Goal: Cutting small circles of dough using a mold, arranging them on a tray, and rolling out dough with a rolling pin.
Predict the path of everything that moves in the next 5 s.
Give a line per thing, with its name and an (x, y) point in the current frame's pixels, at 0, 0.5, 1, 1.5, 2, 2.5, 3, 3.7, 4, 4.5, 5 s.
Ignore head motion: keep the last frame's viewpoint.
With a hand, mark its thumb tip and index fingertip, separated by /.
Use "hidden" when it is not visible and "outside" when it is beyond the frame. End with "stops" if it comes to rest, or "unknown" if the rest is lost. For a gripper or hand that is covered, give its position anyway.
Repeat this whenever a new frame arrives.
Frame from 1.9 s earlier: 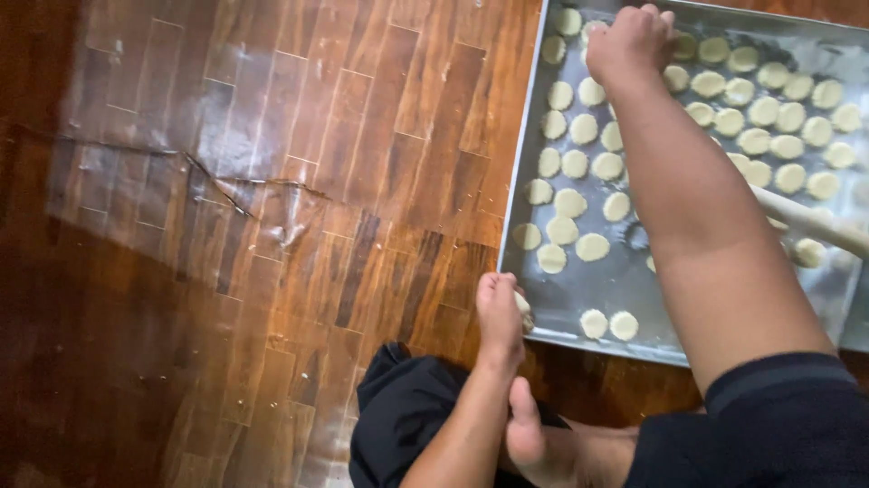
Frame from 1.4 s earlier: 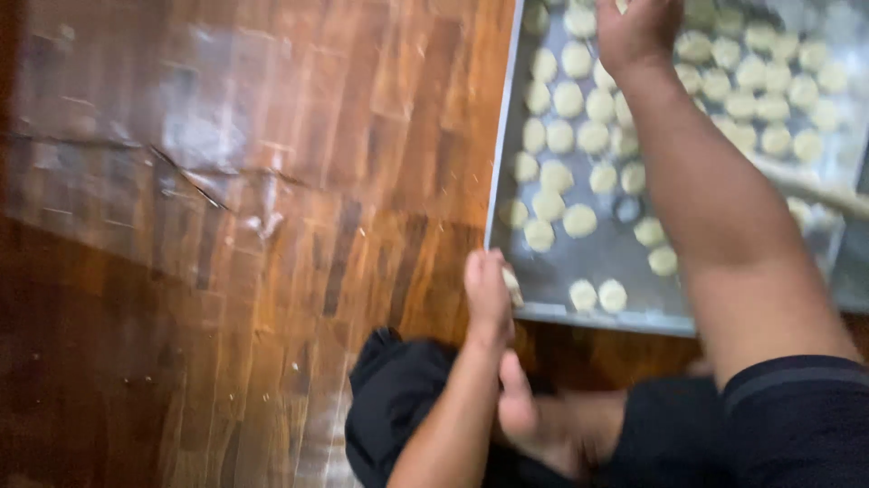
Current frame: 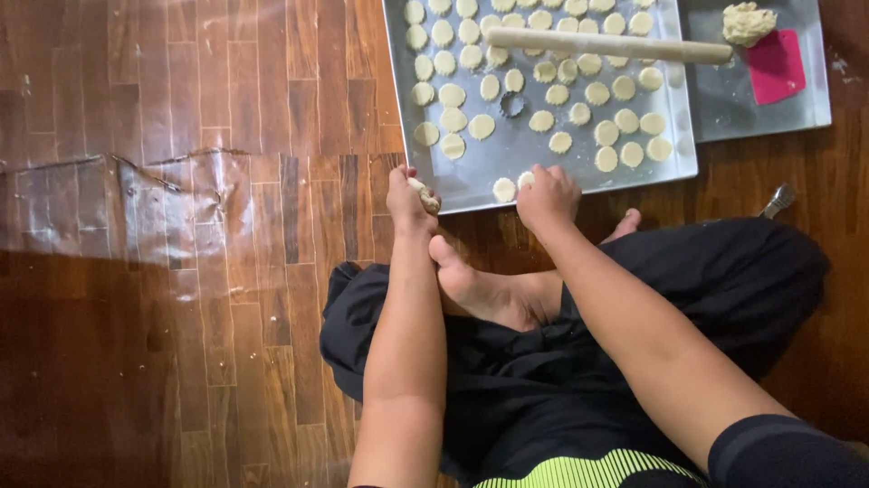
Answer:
small lump of dough: (425, 194) (424, 194) (422, 196) (417, 195) (418, 195) (418, 195) (401, 191) stops
cut dough circle: (525, 182) (524, 186) (522, 188) (524, 179) (537, 170) (542, 165) (520, 167) (413, 152) stops
left hand: (401, 165)/(411, 171) (400, 167)/(409, 171) (397, 167)/(408, 170) (396, 166)/(404, 169) (394, 165)/(404, 169) (395, 165)/(404, 168) (376, 165)/(381, 169) (371, 169)/(378, 170) stops
right hand: (528, 191)/(532, 183) (538, 190)/(529, 183) (527, 193)/(529, 186) (525, 184)/(527, 177) (535, 166)/(534, 157) (534, 164)/(533, 161) (516, 174)/(512, 165) (418, 160)/(416, 154) (420, 160)/(424, 149) (475, 146)/(477, 140) (497, 192)/(500, 190)

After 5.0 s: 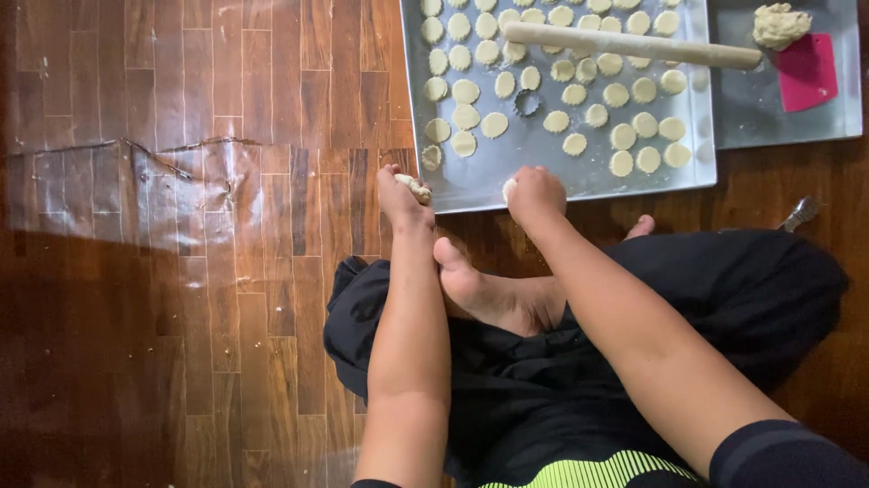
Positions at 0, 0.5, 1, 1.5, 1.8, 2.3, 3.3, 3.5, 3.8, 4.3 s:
small lump of dough: (414, 187) (414, 188) (416, 186) (416, 191) (394, 191) (395, 193) (513, 201) (565, 243) (586, 253) hidden
cut dough circle: (511, 191) (510, 193) (513, 183) (435, 186) (429, 187) (432, 179) stops
left hand: (386, 162)/(394, 163) (386, 162)/(395, 163) (388, 163)/(395, 164) (384, 168)/(394, 169) (365, 171)/(370, 176) (365, 173)/(373, 176) (512, 229)/(498, 176) (536, 256)/(528, 227) (547, 257)/(544, 247) (545, 221)/(553, 241)
right hand: (515, 190)/(518, 188) (515, 197)/(516, 187) (516, 194)/(515, 184) (437, 190)/(437, 183) (432, 191)/(439, 179) (434, 178)/(429, 174) (512, 209)/(505, 184) (593, 230)/(571, 210) (599, 203)/(588, 242) (601, 240)/(556, 242)

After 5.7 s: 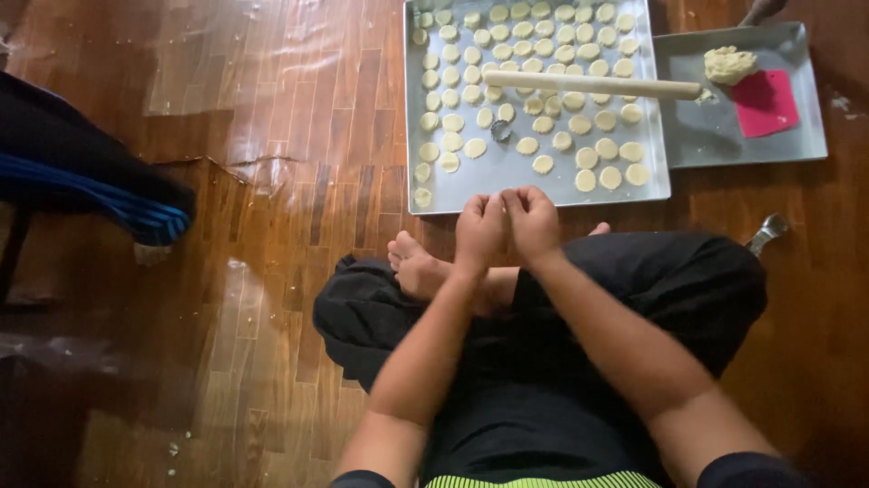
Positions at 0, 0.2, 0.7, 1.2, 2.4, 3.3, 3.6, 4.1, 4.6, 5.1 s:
wooden rolling pin: (592, 84) (592, 84) (592, 84) (592, 84) (592, 84) (592, 84) (580, 86) (533, 172) (519, 198) (519, 195)
small lump of dough: hidden hidden (501, 216) (506, 237) (482, 193) (491, 195) stops
left hand: (499, 197)/(501, 206) (491, 185)/(498, 213) (470, 188)/(492, 183) (481, 199)/(493, 209) (466, 201)/(457, 193) (473, 184)/(464, 188) (453, 161)/(448, 165) (454, 166)/(452, 154) (483, 213)/(482, 201) (485, 216)/(482, 207)
right hand: (504, 190)/(504, 202) (531, 177)/(509, 208) (519, 179)/(510, 203) (531, 197)/(508, 227) (506, 185)/(513, 176) (532, 132)/(538, 123) (585, 96)/(583, 78) (528, 182)/(523, 172) (526, 199)/(521, 193) (502, 214)/(496, 201)

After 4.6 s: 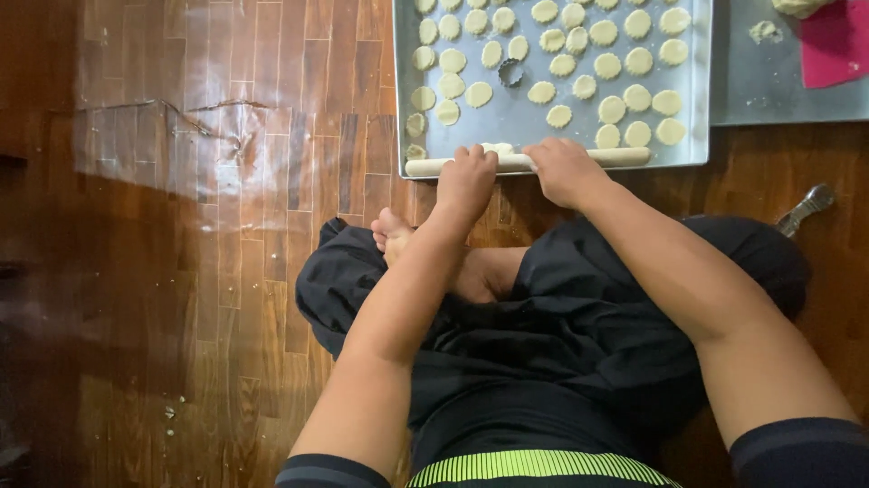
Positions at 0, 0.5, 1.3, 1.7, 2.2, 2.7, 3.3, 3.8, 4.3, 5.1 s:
wooden rolling pin: (527, 163) (528, 164) (518, 155) (513, 153) (513, 147) (515, 141) (518, 128) (521, 133) (517, 147) (513, 130)
left hand: (483, 176)/(482, 163) (486, 182)/(482, 170) (485, 184)/(477, 169) (479, 188)/(475, 166) (479, 191)/(474, 161) (472, 183)/(472, 147) (472, 165)/(476, 117) (471, 177)/(479, 124) (476, 198)/(478, 150) (479, 167)/(475, 134)
right hand: (535, 165)/(529, 154) (506, 190)/(500, 172) (493, 190)/(484, 158) (489, 188)/(481, 157) (485, 206)/(485, 160) (489, 234)/(491, 155) (490, 188)/(495, 123) (504, 190)/(497, 126) (504, 206)/(493, 148) (497, 189)/(494, 138)

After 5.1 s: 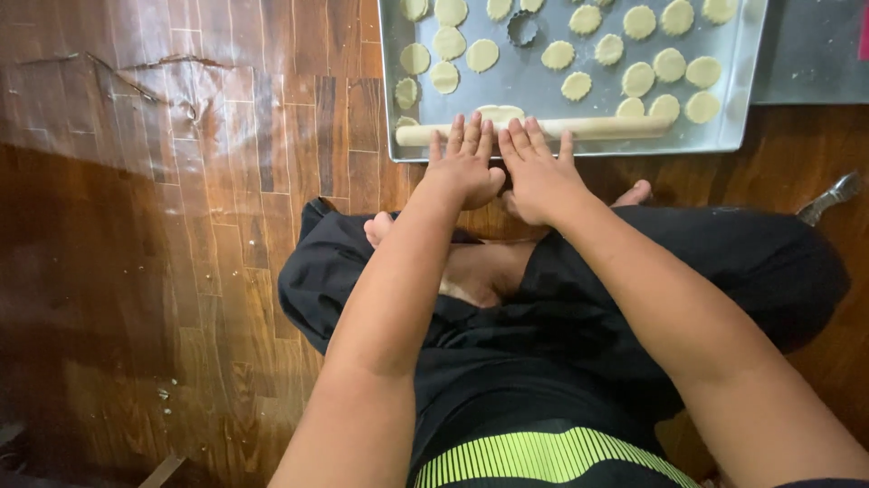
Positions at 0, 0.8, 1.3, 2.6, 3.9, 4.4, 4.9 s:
wooden rolling pin: (532, 131) (540, 137) (535, 153) (545, 126) (536, 145) (539, 140) (542, 162)
left hand: (490, 171)/(483, 126) (489, 161)/(488, 102) (488, 193)/(490, 144) (495, 152)/(492, 92) (497, 180)/(492, 126) (491, 149)/(488, 96) (473, 182)/(476, 154)
right hand: (509, 197)/(507, 134) (522, 186)/(509, 113) (515, 226)/(509, 156) (518, 171)/(514, 100) (526, 208)/(515, 136) (534, 167)/(512, 117) (540, 169)/(533, 158)

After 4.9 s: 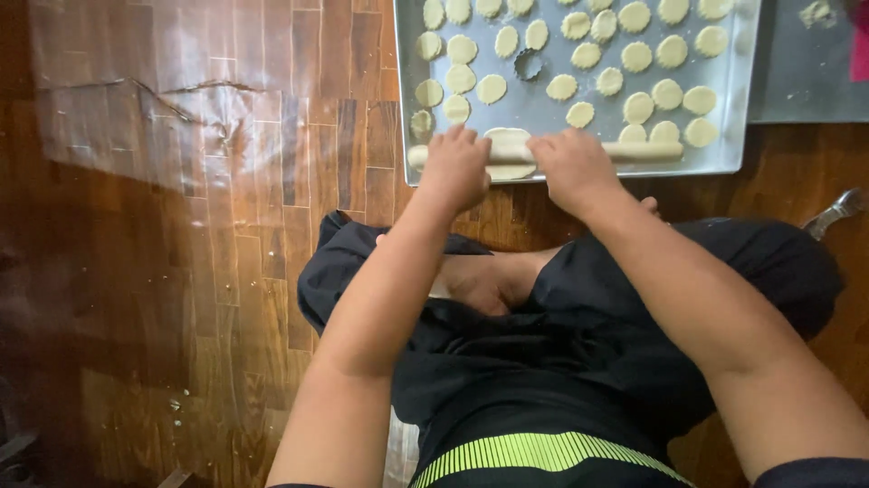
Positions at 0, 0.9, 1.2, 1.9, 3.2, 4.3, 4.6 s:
wooden rolling pin: (545, 153) (552, 168) (560, 165) (551, 163) (562, 184) (549, 134) (553, 141)
left hand: (480, 172)/(483, 147) (500, 200)/(492, 192) (441, 165)/(437, 141) (263, 183)/(245, 174) (419, 155)/(418, 152) (414, 148)/(401, 138) (417, 151)/(405, 141)
right hand: (542, 158)/(536, 148) (520, 198)/(513, 176) (519, 228)/(518, 165) (502, 201)/(506, 162) (530, 174)/(536, 172) (470, 87)/(495, 43) (499, 147)/(504, 124)

